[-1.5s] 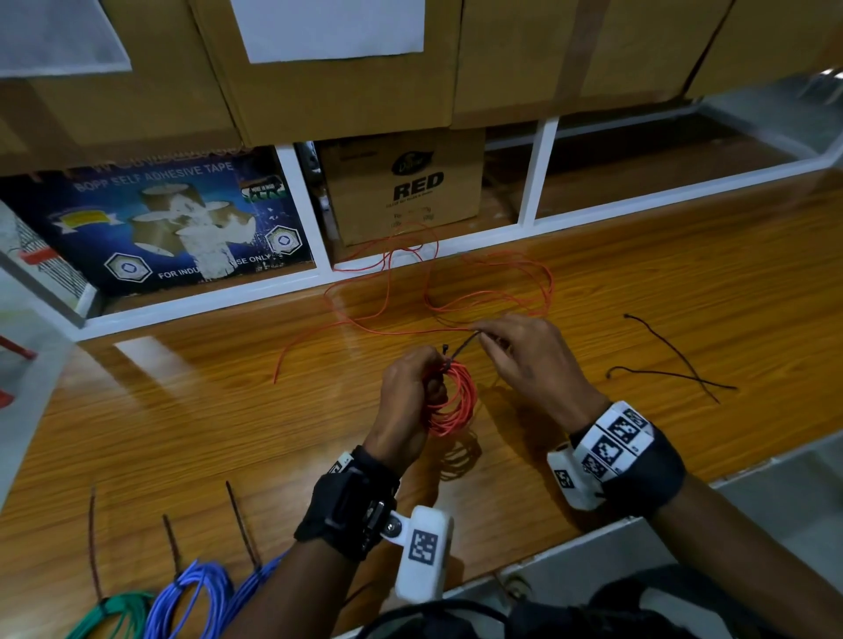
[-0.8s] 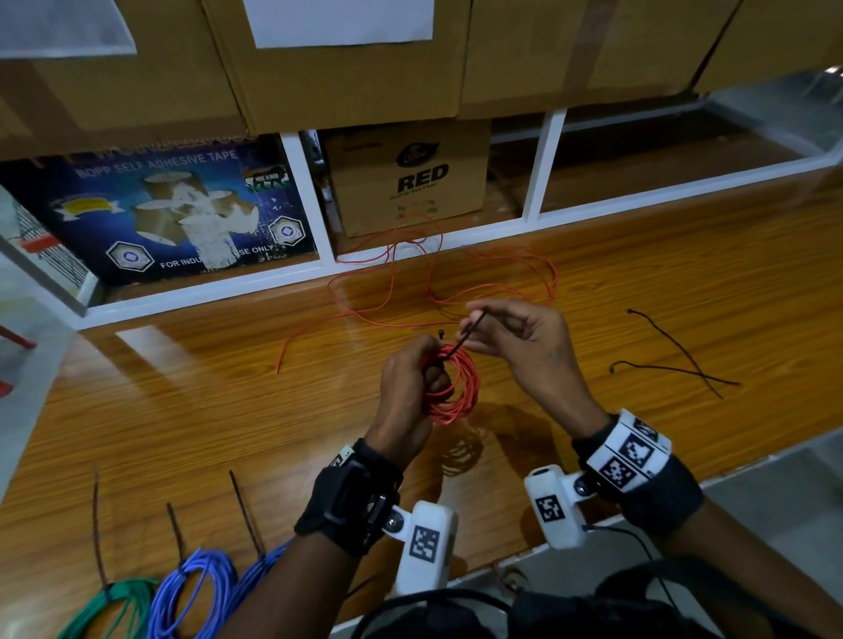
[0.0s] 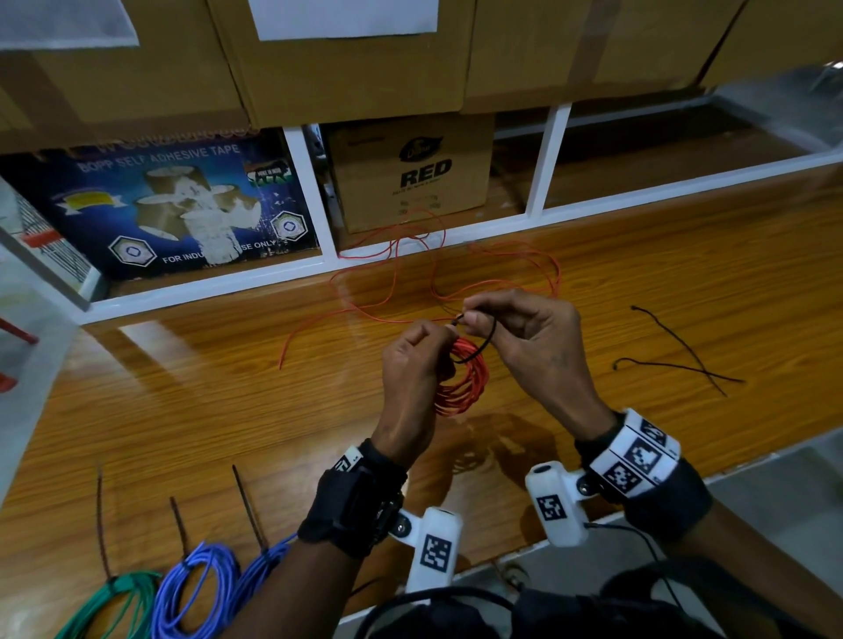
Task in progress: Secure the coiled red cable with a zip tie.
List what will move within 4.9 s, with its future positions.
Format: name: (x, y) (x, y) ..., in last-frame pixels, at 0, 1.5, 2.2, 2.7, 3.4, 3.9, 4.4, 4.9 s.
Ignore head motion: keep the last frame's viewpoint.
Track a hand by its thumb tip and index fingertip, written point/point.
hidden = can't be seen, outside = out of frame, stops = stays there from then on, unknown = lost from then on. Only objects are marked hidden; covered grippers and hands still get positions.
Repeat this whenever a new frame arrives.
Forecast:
coiled red cable: (460, 378) (460, 391) (459, 398) (457, 395) (446, 402) (449, 422) (443, 432) (449, 454)
black zip tie: (485, 341) (479, 348) (469, 317) (473, 312) (460, 337) (472, 339) (457, 364) (456, 380)
left hand: (448, 329)/(449, 347) (464, 343)/(466, 353) (463, 349)/(463, 368) (441, 343)/(444, 373) (436, 356)/(424, 351) (440, 369)/(440, 383) (444, 399)/(431, 412) (444, 400)/(450, 424)
right hand: (473, 322)/(471, 303) (472, 322)/(471, 295) (467, 321)/(461, 332) (468, 335)/(461, 328) (451, 344)/(451, 343) (464, 348)/(465, 346) (455, 361)/(460, 371) (441, 405)/(442, 402)

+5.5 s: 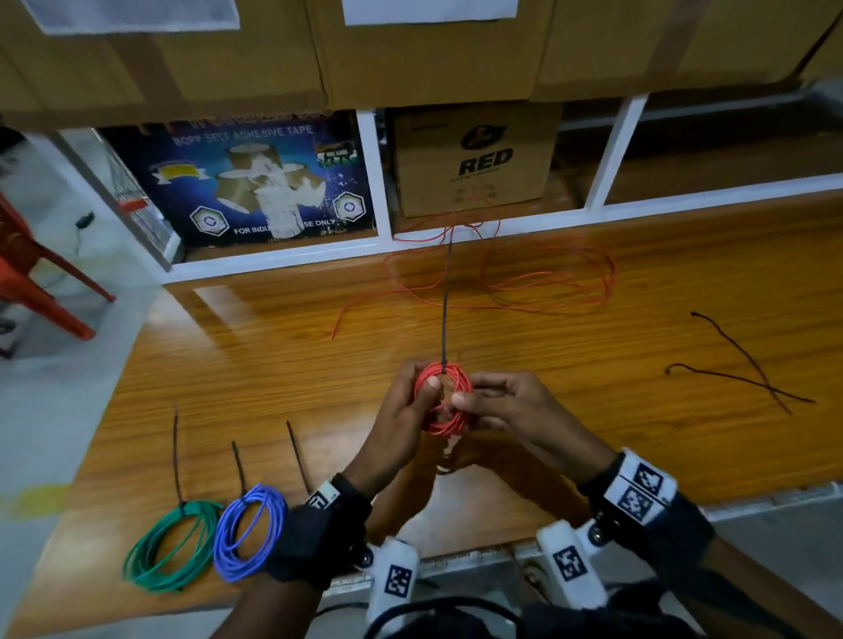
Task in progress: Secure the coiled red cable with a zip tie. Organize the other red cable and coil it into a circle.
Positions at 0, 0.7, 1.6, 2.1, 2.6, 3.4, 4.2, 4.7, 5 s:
coiled red cable: (444, 399) (408, 425) (390, 508) (389, 497) stops
black zip tie: (445, 303) (341, 390) (345, 421) (377, 429) stops
long loose red cable: (483, 274) (483, 274) (483, 274) (483, 274) (483, 274) (471, 308) (477, 310) (464, 313) (464, 315)
left hand: (436, 378)/(441, 377) (386, 409)/(406, 425) (384, 456)/(384, 449) (428, 384)/(425, 385) (472, 297)/(446, 258) (480, 347)/(468, 327) (474, 356)/(460, 359) (301, 234)/(292, 242) (266, 218)/(259, 238)
right hand: (454, 400)/(448, 383) (396, 446)/(395, 438) (399, 484)/(399, 482) (455, 381)/(457, 390) (506, 298)/(503, 277) (551, 298)/(559, 289) (516, 357)/(513, 345) (637, 224)/(633, 271) (599, 245)/(590, 270)

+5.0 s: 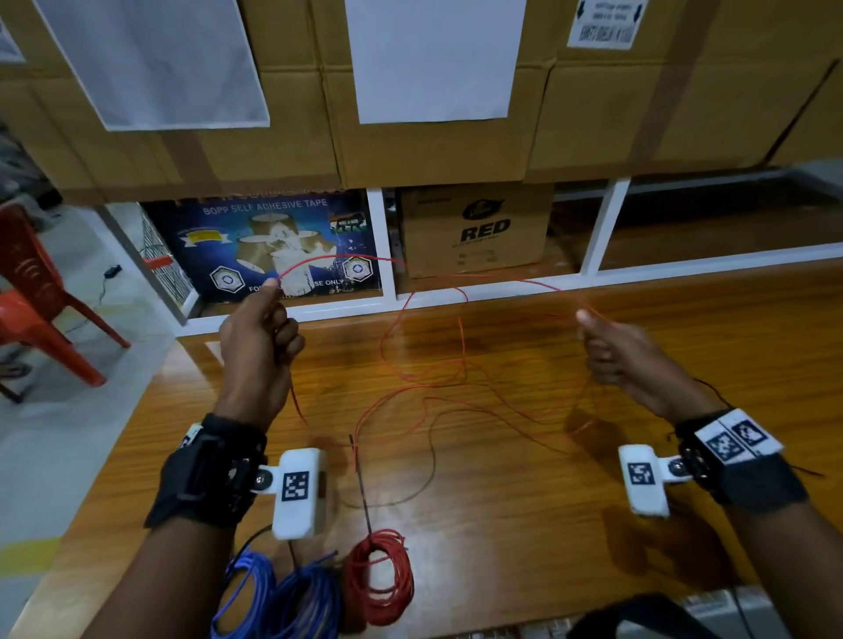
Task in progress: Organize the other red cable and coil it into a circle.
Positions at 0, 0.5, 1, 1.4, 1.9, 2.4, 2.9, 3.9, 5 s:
long loose red cable: (461, 375) (463, 376) (465, 386) (472, 373) (497, 380) (492, 353) (498, 340) (466, 363) (466, 350)
left hand: (276, 286)/(268, 304) (365, 362)/(370, 373) (449, 538)/(455, 534) (453, 436)/(458, 438) (452, 371)/(466, 380) (442, 334)/(462, 342) (461, 341)/(480, 342) (405, 297)/(415, 277) (433, 312)/(446, 330)
right hand: (586, 313)/(580, 337) (556, 360)/(543, 363) (596, 331)/(554, 331) (541, 360)/(518, 346) (524, 370)/(510, 364) (511, 362)/(499, 335) (539, 331)/(518, 339) (502, 394)/(493, 386) (481, 340)/(468, 336)

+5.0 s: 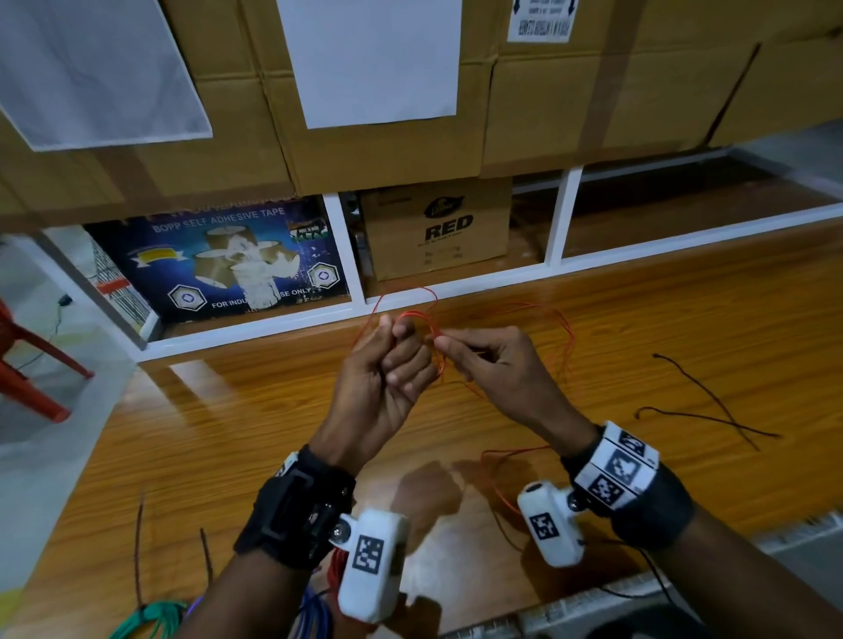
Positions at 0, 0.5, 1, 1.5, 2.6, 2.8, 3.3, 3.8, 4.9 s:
long loose red cable: (435, 349) (434, 338) (428, 348) (423, 368) (434, 375) (424, 365) (403, 368) (390, 370) (416, 379)
left hand: (394, 315)/(408, 333) (411, 335)/(432, 337) (325, 337)/(308, 319) (346, 324)/(355, 327) (400, 367)/(412, 386) (371, 357)/(376, 369) (316, 337)/(313, 352) (355, 339)/(373, 356) (371, 365)/(372, 379)
right hand: (445, 339)/(433, 336) (450, 334)/(440, 356) (493, 368)/(486, 342) (437, 430)/(427, 426) (438, 365)/(424, 380) (455, 362)/(436, 352) (435, 435)/(426, 439) (382, 430)/(379, 439) (441, 373)/(423, 352)

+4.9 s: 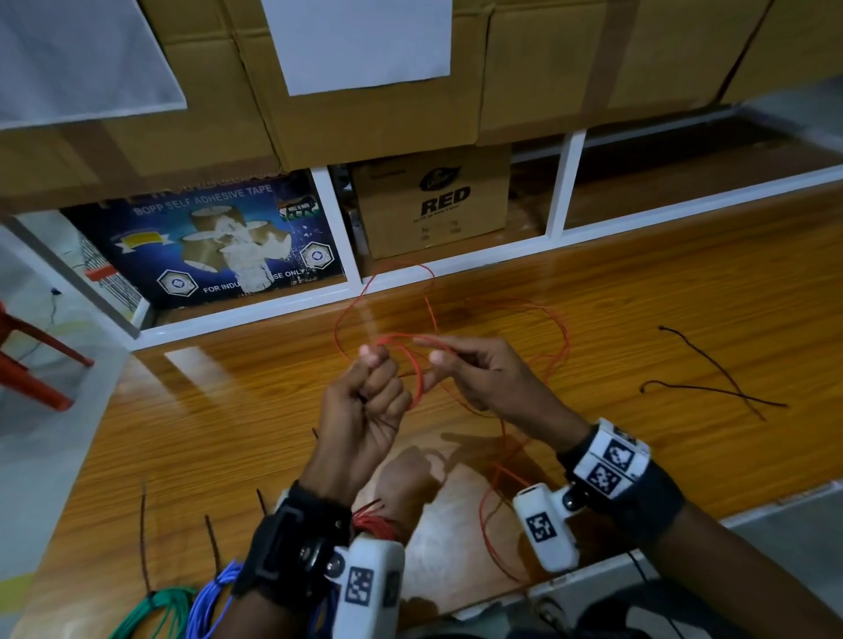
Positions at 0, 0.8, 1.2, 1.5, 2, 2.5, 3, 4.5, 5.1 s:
long loose red cable: (416, 362) (415, 358) (420, 365) (426, 367) (429, 367) (407, 375) (413, 374) (375, 356) (423, 380)
left hand: (368, 349)/(370, 364) (276, 326)/(267, 326) (287, 335)/(281, 342) (347, 351)/(360, 376) (318, 361)/(325, 390) (267, 331)/(261, 340) (334, 312)/(346, 329) (329, 322)/(342, 341) (396, 355)/(413, 387)
right hand: (441, 355)/(423, 334) (500, 420)/(474, 452) (496, 455)/(496, 445) (518, 384)/(511, 384) (608, 364)/(605, 370) (531, 446)/(546, 462) (495, 327)/(474, 332) (403, 421)/(397, 417) (412, 360)/(427, 351)

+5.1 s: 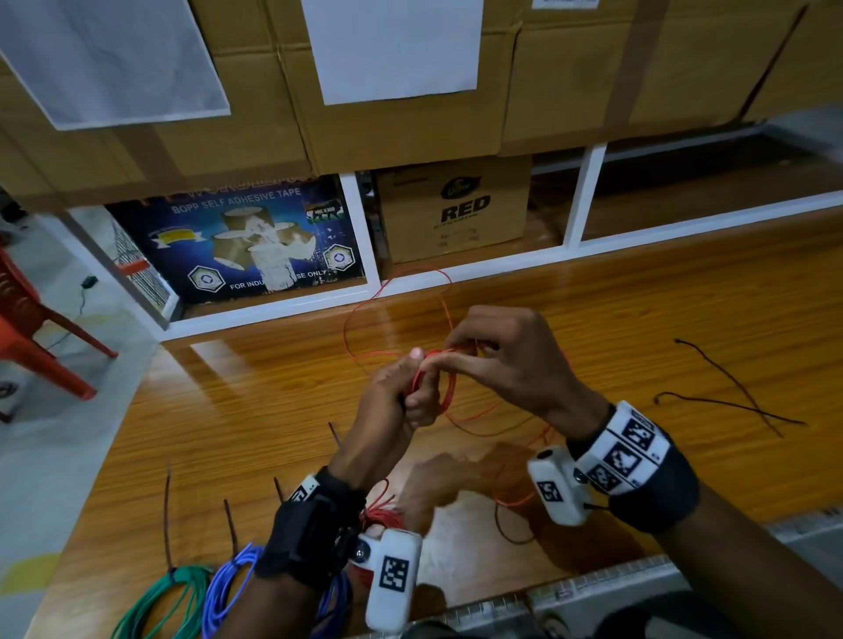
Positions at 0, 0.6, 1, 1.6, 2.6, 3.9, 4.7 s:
long loose red cable: (441, 375) (410, 358) (391, 353) (427, 362) (419, 368) (422, 378) (442, 373)
left hand: (416, 351)/(431, 382) (367, 334)/(366, 350) (339, 323)/(343, 337) (415, 346)/(430, 381) (390, 354)/(392, 391) (387, 344)/(397, 368) (401, 343)/(410, 366)
right hand: (432, 355)/(446, 348) (494, 343)/(484, 337) (466, 417)/(458, 407) (433, 385)/(433, 367) (487, 379)/(491, 377) (444, 351)/(427, 331) (472, 352)/(466, 363)

